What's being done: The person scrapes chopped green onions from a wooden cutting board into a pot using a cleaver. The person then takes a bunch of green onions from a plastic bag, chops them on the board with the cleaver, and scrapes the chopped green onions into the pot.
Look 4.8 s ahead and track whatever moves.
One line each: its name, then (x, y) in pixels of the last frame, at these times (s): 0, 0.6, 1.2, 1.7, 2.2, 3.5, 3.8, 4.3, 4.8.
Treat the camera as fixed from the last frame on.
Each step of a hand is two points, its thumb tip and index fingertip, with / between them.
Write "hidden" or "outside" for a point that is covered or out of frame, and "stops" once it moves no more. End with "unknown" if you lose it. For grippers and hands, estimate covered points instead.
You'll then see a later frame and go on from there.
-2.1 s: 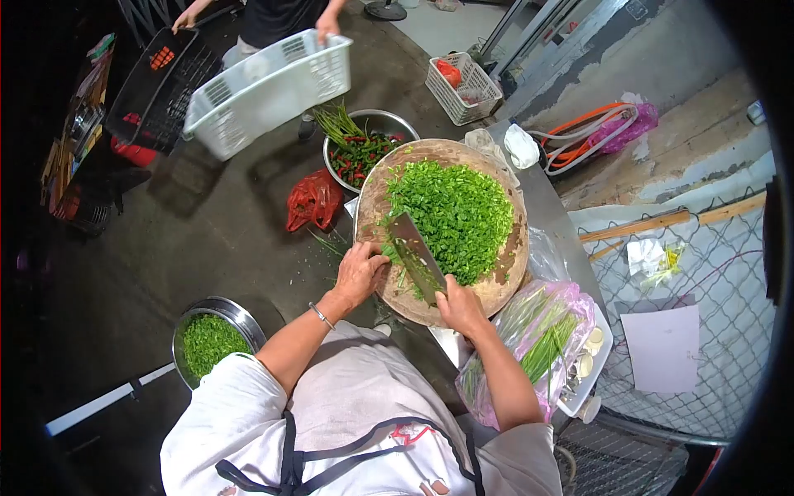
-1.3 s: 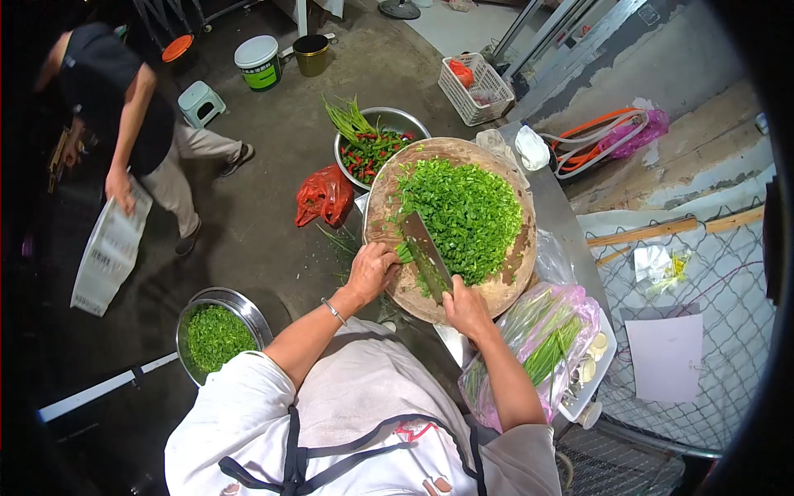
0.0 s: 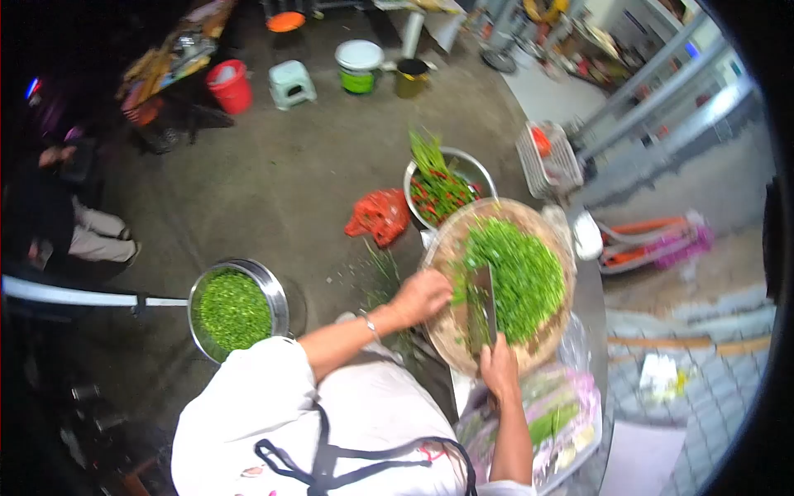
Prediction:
steel cleaver: (481, 310) (469, 305) (458, 306) (456, 309) (467, 314) (494, 308) (495, 312) (467, 315) (479, 318)
steel pot of chopped green onions: (236, 311) (236, 311) (236, 311) (236, 311) (236, 311) (240, 315) (242, 314) (234, 320) (287, 320)
left hand: (448, 296)/(447, 291) (340, 267)/(328, 261) (337, 246)/(331, 236) (346, 260)/(350, 247) (404, 307)/(410, 282) (238, 363)/(238, 363) (241, 364)/(241, 363) (224, 367)/(218, 365) (251, 367)/(245, 362)
right hand: (486, 347)/(493, 340) (476, 342)/(486, 336) (464, 344)/(475, 339) (467, 348)/(473, 337) (479, 351)/(486, 342) (480, 350)/(498, 337) (490, 353)/(494, 342) (465, 356)/(474, 348) (476, 357)/(483, 351)

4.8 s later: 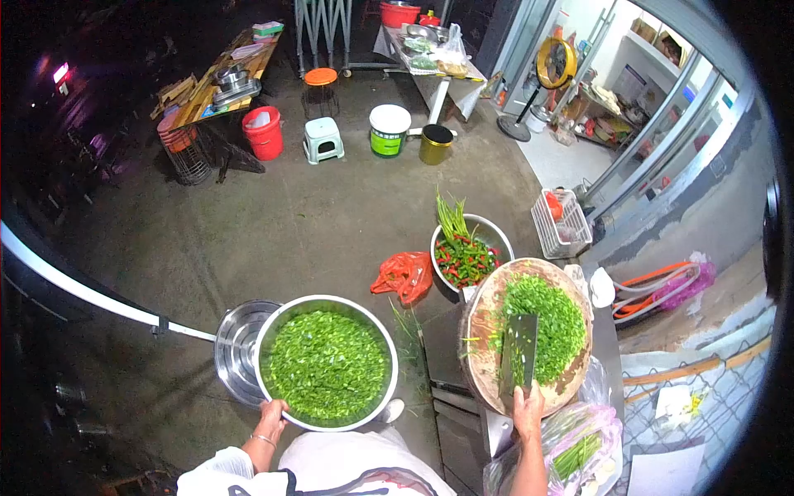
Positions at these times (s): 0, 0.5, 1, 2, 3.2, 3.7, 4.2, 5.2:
steel cleaver: (520, 356) (608, 344) (581, 359) (577, 384) (506, 387) (597, 330) (559, 277) (589, 313)
steel pot of chopped green onions: (326, 363) (374, 365) (399, 372) (407, 373) (404, 370) (402, 359) stops
pile of chopped green onions: (546, 324) (546, 324) (546, 324) (535, 327) (519, 326) (514, 322) (508, 325) (507, 340)
left hand: (285, 405)/(278, 401) (317, 395)/(314, 388) (336, 377)/(338, 368) (345, 377)/(347, 367) (345, 377)/(346, 366) (344, 367)/(345, 356) (347, 370)/(345, 358) (347, 377)/(345, 365)
right hand: (518, 390)/(524, 385) (600, 376)/(605, 373) (565, 388)/(572, 386) (563, 416)/(568, 416) (489, 426)/(496, 425) (591, 359)/(595, 359) (571, 305)/(572, 298) (591, 340)/(593, 338)

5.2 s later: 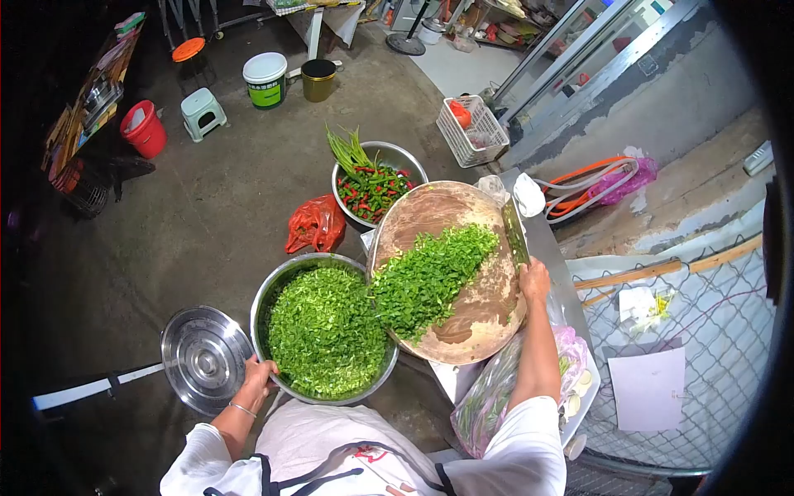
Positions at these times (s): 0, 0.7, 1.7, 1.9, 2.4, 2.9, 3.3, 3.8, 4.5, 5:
steel cleaver: (515, 233) (390, 277) (417, 350) (475, 296) (375, 315) (345, 330) (248, 316) (209, 317) (278, 283) (511, 275)
steel pot of chopped green onions: (325, 330) (328, 334) (313, 343) (311, 339) (308, 348) (260, 374) (196, 382) (178, 370) (192, 368) (211, 409)
pile of chopped green onions: (429, 277) (402, 311) (397, 305) (412, 288) (357, 319) hidden hidden hidden hidden hidden
left hand: (275, 368)/(271, 354) (276, 369)/(271, 357) (275, 367)/(274, 353) (273, 362)/(272, 347) (277, 369)/(274, 355) (264, 408)/(258, 399) (234, 420)/(229, 421) (221, 412)/(217, 412) (213, 412)/(212, 411) (216, 310)/(214, 297)
right hand: (524, 264)/(526, 260) (432, 286)/(419, 276) (424, 392)/(432, 387) (476, 337)/(482, 333) (408, 356)/(408, 341) (354, 361)/(354, 363) (264, 340)/(268, 344) (224, 335)/(227, 337) (290, 323)/(295, 322) (505, 317)/(515, 303)

